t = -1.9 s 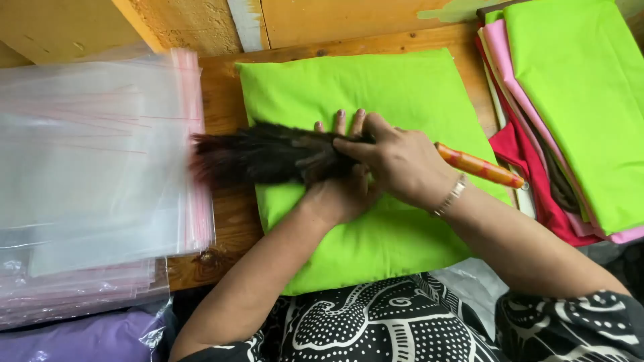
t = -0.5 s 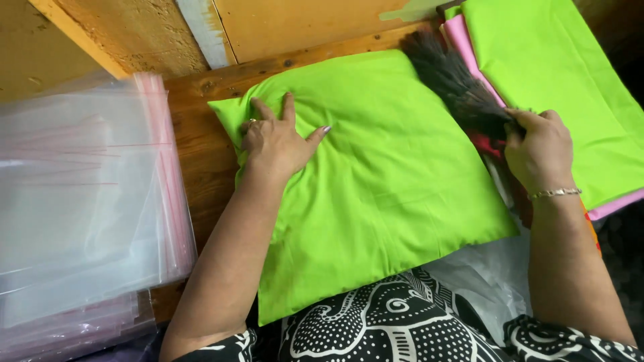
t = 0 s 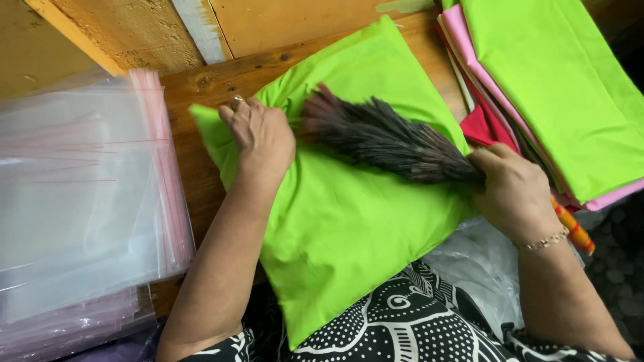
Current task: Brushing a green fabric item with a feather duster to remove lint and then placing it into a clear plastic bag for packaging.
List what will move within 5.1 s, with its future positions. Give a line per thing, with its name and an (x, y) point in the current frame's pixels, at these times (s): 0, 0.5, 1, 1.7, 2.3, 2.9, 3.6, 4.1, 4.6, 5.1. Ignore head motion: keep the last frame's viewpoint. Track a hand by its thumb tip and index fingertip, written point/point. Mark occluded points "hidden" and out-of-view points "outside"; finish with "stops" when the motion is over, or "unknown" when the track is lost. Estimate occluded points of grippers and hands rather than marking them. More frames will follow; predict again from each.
feather duster with orange handle: (433, 159) (367, 62) (412, 115) (441, 93) (402, 133) (404, 99) (468, 128) (354, 131) (324, 128) (460, 85)
lime green cushion: (337, 186) (342, 163) (333, 149) (339, 155) (316, 146) (304, 148) (312, 141) (318, 154) (356, 160) (360, 165)
left hand: (274, 122)/(273, 130) (305, 194)/(283, 225) (349, 152)/(317, 118) (341, 152)/(309, 118) (321, 156)/(282, 129) (344, 136)/(310, 99) (354, 157)/(310, 113) (356, 176)/(318, 132) (395, 193)/(365, 144) (379, 174)/(335, 107)
right hand: (481, 188)/(466, 160) (383, 62)/(392, 53) (447, 139)/(435, 123) (473, 120)/(457, 95) (445, 161)/(430, 135) (448, 129)/(434, 109) (494, 152)/(489, 143) (395, 147)/(373, 120) (384, 155)/(348, 123) (486, 100)/(478, 77)

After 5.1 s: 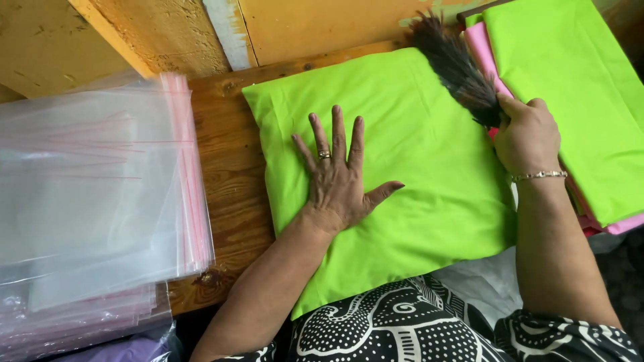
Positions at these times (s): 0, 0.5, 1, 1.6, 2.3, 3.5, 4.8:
feather duster with orange handle: (481, 101) (458, 100) (374, 151) (399, 181) (435, 142) (384, 184) (358, 127)
lime green cushion: (380, 176) (368, 173) (372, 172) (376, 164) (369, 171) (362, 170) (349, 168)
left hand: (399, 185)/(359, 118) (389, 184)/(341, 126) (363, 187)/(306, 118) (370, 179)/(314, 115) (390, 196)/(358, 143) (353, 165)/(343, 124) (356, 187)/(303, 110)
right hand: (506, 117)/(499, 93) (490, 133)/(478, 105) (415, 174)/(393, 143) (432, 207)/(420, 176) (473, 166)/(461, 145) (431, 209)/(420, 181) (394, 159)/(374, 124)

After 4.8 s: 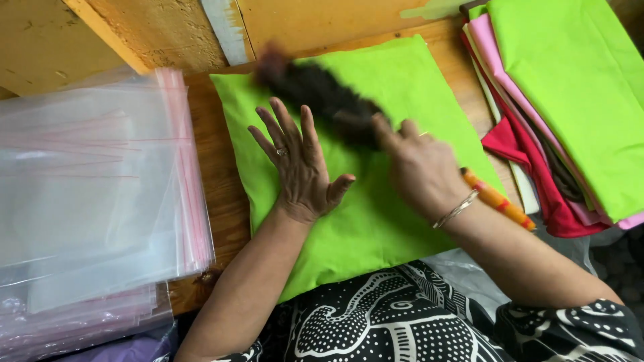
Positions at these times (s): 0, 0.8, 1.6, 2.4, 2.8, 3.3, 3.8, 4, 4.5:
feather duster with orange handle: (360, 123) (374, 160) (464, 134) (466, 116) (410, 177) (374, 194) (481, 90) (365, 133) (486, 92)
lime green cushion: (352, 166) (357, 166) (356, 164) (356, 164) (359, 155) (367, 152) (365, 166) (368, 166) (367, 160)
left hand: (359, 185)/(304, 107) (348, 177)/(300, 107) (346, 167)/(307, 105) (376, 212)/(327, 158) (377, 192)/(345, 146) (415, 226)/(402, 176) (382, 238)/(386, 193) (367, 167)/(340, 145) (349, 147)/(299, 111)
right hand: (397, 155)/(377, 120) (415, 184)/(399, 154) (493, 173)/(484, 143) (478, 145)/(480, 130) (423, 227)/(425, 193) (434, 215)/(413, 197) (504, 105)/(500, 80) (419, 158)/(393, 131) (510, 105)/(500, 84)

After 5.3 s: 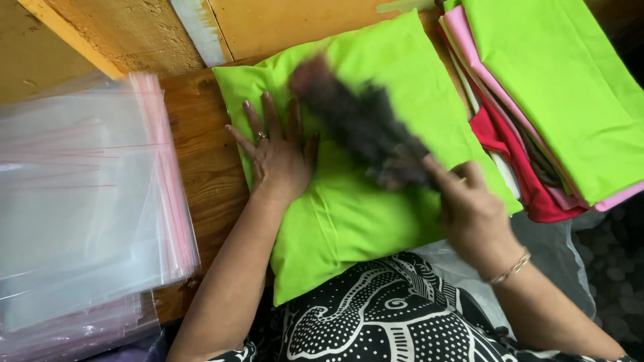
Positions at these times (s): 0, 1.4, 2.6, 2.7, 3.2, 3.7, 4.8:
feather duster with orange handle: (401, 161) (380, 164) (339, 153) (385, 107) (323, 177) (442, 82) (432, 87)
lime green cushion: (357, 156) (314, 146) (325, 163) (320, 166) (323, 166) (324, 174) (314, 169)
left hand: (315, 136)/(293, 99) (304, 155)/(279, 121) (357, 186)/(351, 155) (353, 187)/(332, 138) (359, 185)/(334, 138) (357, 207)/(298, 133) (337, 186)/(281, 118)
right hand: (454, 202)/(429, 161) (393, 202)/(392, 168) (381, 161)/(355, 137) (420, 119)/(403, 100) (368, 187)/(343, 161) (459, 98)/(457, 77) (442, 103)/(444, 88)

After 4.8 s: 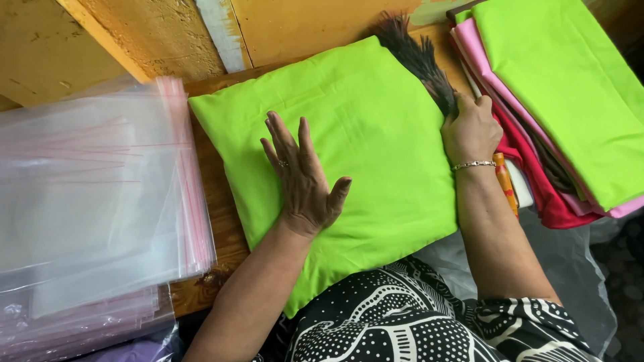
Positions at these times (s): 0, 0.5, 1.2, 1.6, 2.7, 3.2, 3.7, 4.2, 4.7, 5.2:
feather duster with orange handle: (443, 96) (446, 98) (392, 125) (461, 119) (420, 164) (418, 139) (431, 177) (462, 153) (479, 125) (388, 148)
lime green cushion: (332, 166) (337, 171) (333, 173) (344, 169) (340, 168) (336, 176) (332, 173) (362, 201) (373, 194) (367, 185)
left hand: (354, 183)/(302, 117) (354, 180)/(308, 121) (340, 184)/(289, 122) (342, 182)/(302, 121) (340, 193)/(290, 125) (364, 185)/(324, 141) (339, 150)/(293, 112) (357, 203)/(340, 119) (361, 200)/(321, 158) (366, 198)/(328, 156)
right hand: (453, 111)/(455, 96) (454, 114)/(460, 94) (428, 152)/(412, 129) (479, 132)/(477, 118) (460, 187)/(445, 163) (429, 171)/(435, 135) (462, 208)/(454, 200) (492, 188)/(499, 155) (498, 145)/(498, 136) (425, 166)/(410, 147)

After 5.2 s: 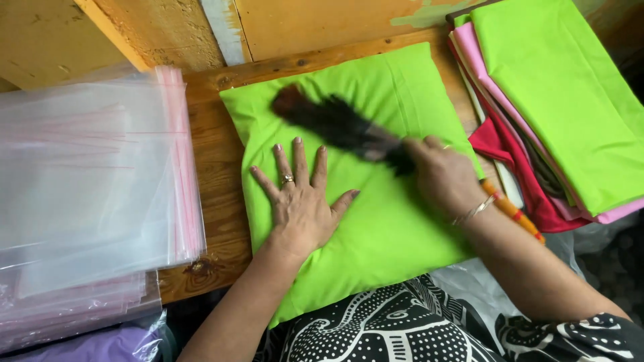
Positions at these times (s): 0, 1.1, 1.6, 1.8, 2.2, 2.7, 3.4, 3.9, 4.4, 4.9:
feather duster with orange handle: (380, 144) (490, 123) (430, 121) (423, 113) (430, 152) (324, 181) (354, 187) (489, 144) (487, 134) (375, 208)
lime green cushion: (357, 179) (363, 184) (331, 166) (323, 139) (327, 137) (330, 140) (325, 139) (330, 138) (341, 155) (325, 182)
left hand: (356, 192)/(320, 150) (328, 167)/(291, 136) (267, 131)/(240, 97) (280, 151)/(242, 107) (316, 178)/(288, 149) (319, 187)/(298, 169) (312, 190)/(322, 170) (341, 168)/(291, 139) (321, 172)/(355, 167) (328, 164)/(307, 126)
right hand: (416, 162)/(402, 143) (506, 137)/(510, 143) (450, 160)/(457, 123) (443, 148)/(444, 123) (462, 175)/(452, 158) (370, 202)/(345, 172) (399, 211)/(377, 180) (510, 163)/(513, 143) (527, 179)/(526, 140) (430, 221)/(406, 201)

